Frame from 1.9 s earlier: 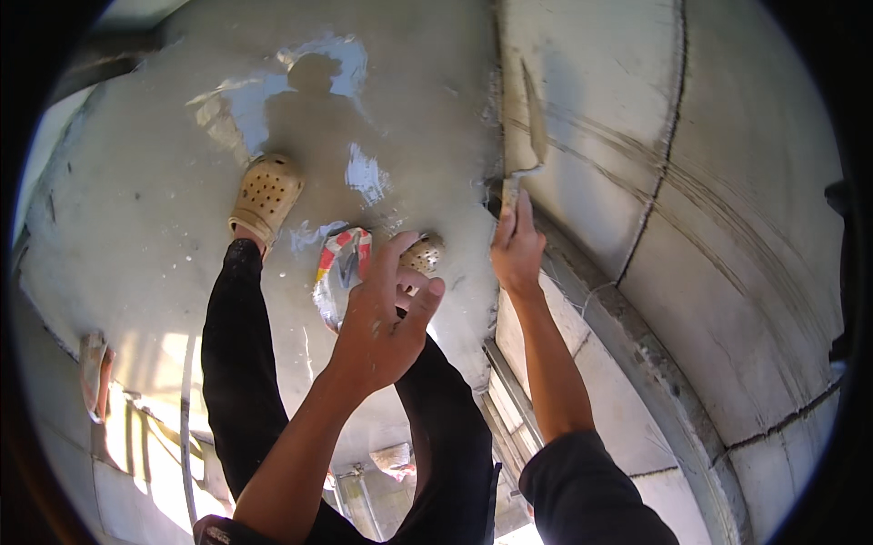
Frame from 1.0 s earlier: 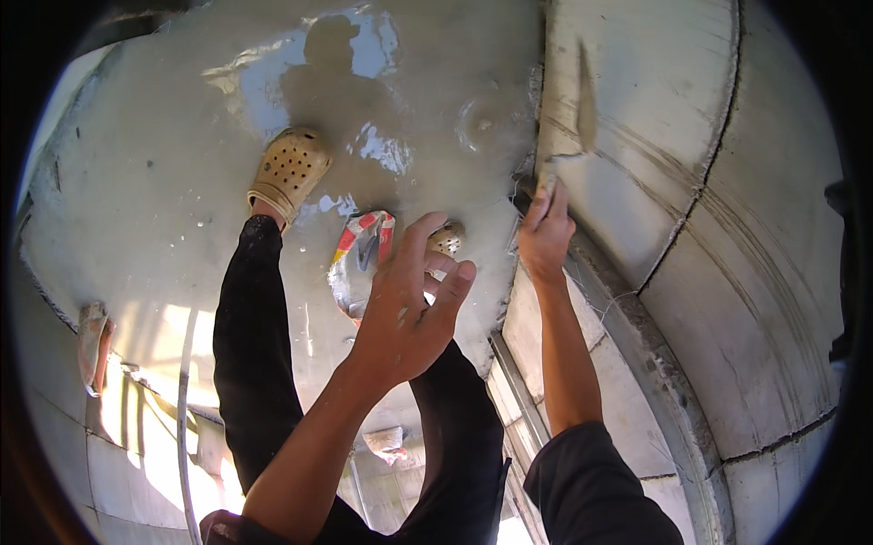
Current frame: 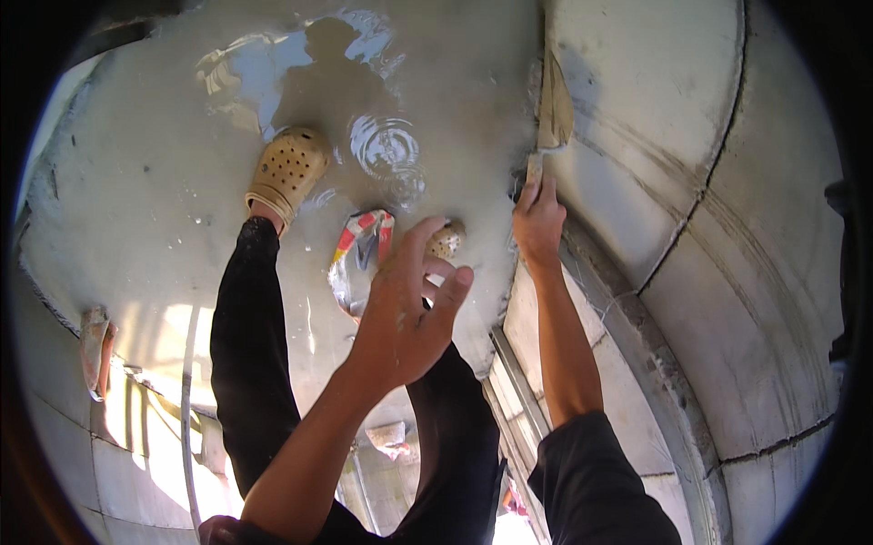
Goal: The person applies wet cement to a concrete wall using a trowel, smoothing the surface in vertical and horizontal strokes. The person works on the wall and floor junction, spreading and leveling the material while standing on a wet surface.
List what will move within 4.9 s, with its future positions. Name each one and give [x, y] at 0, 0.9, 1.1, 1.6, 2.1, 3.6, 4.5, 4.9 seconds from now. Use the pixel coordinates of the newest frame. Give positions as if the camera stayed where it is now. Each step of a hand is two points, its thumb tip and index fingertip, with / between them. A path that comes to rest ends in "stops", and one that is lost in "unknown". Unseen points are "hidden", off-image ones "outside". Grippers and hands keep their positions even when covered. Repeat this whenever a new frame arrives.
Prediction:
left hand: [475, 267]/[436, 225] [467, 276]/[436, 235] [467, 271]/[436, 228] [465, 276]/[436, 236] [470, 278]/[439, 231] [463, 261]/[427, 215] [449, 259]/[419, 223] [447, 263]/[415, 229]
right hand: [535, 182]/[544, 177] [529, 168]/[539, 166] [524, 168]/[537, 167] [540, 184]/[554, 185] [540, 183]/[552, 178] [552, 185]/[563, 181] [536, 188]/[544, 197] [536, 181]/[537, 188]

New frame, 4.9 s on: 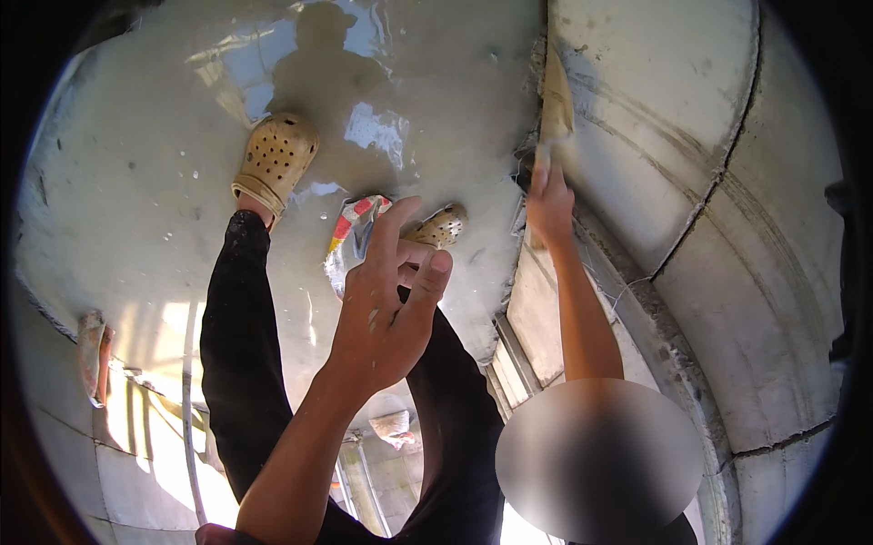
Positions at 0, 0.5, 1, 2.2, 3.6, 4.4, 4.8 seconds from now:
pointed trowel with wooden handle: [555, 129] [614, 181] [684, 283] [714, 447] hidden hidden hidden
left hand: [449, 250]/[412, 213] [449, 246]/[414, 197] [425, 238]/[399, 199] [515, 510]/[520, 464] unknown
right hand: [538, 162]/[540, 170] [584, 226]/[584, 230] [647, 324]/[636, 328] [650, 511]/[651, 478] outside outside outside

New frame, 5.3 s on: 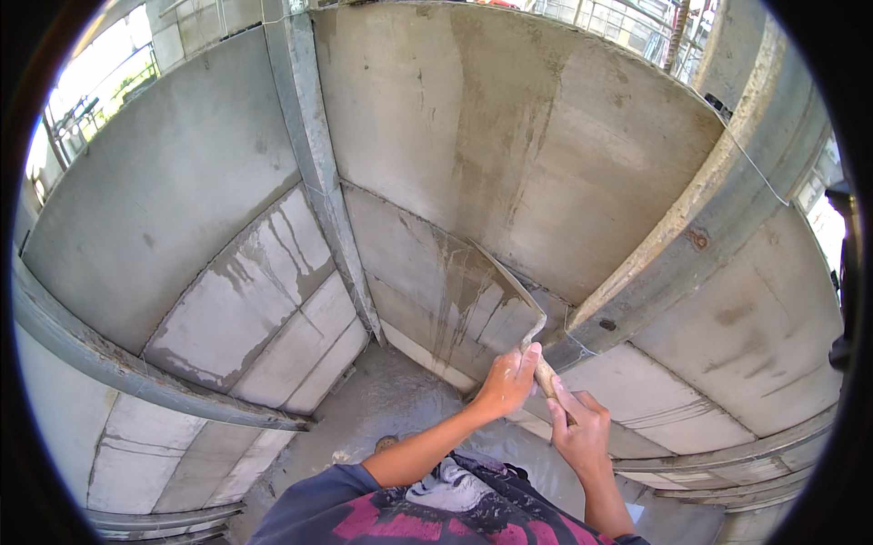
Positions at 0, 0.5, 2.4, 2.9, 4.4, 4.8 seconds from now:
pointed trowel with wooden handle: [537, 319] [513, 311] [482, 314] [486, 320] [521, 351] [504, 351]
left hand: [534, 342]/[531, 378] [512, 335]/[509, 362] [493, 336]/[496, 362] [491, 334]/[494, 367] [514, 370]/[503, 378] [502, 364]/[494, 376]
right hand: [546, 403]/[551, 379] [528, 393]/[531, 370] [517, 388]/[519, 364] [508, 386]/[510, 364] [518, 408]/[521, 387] [510, 403]/[513, 384]

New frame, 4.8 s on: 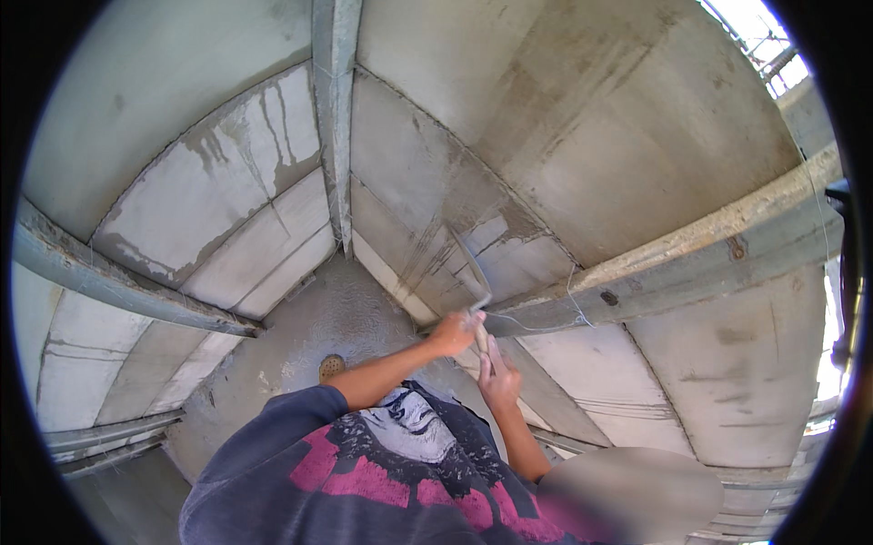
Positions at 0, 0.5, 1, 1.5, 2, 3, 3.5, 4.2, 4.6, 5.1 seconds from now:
pointed trowel with wooden handle: [484, 294] [458, 287] [451, 316] [392, 309] [312, 318] [431, 240] [476, 218] [466, 207] [461, 223] [519, 244]
left hand: [480, 308]/[466, 318] [457, 305]/[445, 325] [431, 343]/[416, 328] [376, 340]/[364, 337] [326, 341]/[320, 345] [414, 269]/[406, 284] [448, 241]/[447, 232] [441, 243]/[429, 245] [435, 255]/[426, 255] [471, 276]/[476, 300]
right hand: [478, 352]/[486, 332] [454, 347]/[465, 326] [400, 331]/[402, 332] [357, 343]/[364, 343] [315, 380]/[338, 371] [369, 274]/[372, 273] [413, 215]/[426, 221] [403, 226]/[414, 231] [402, 235]/[418, 242] [407, 323]/[436, 338]

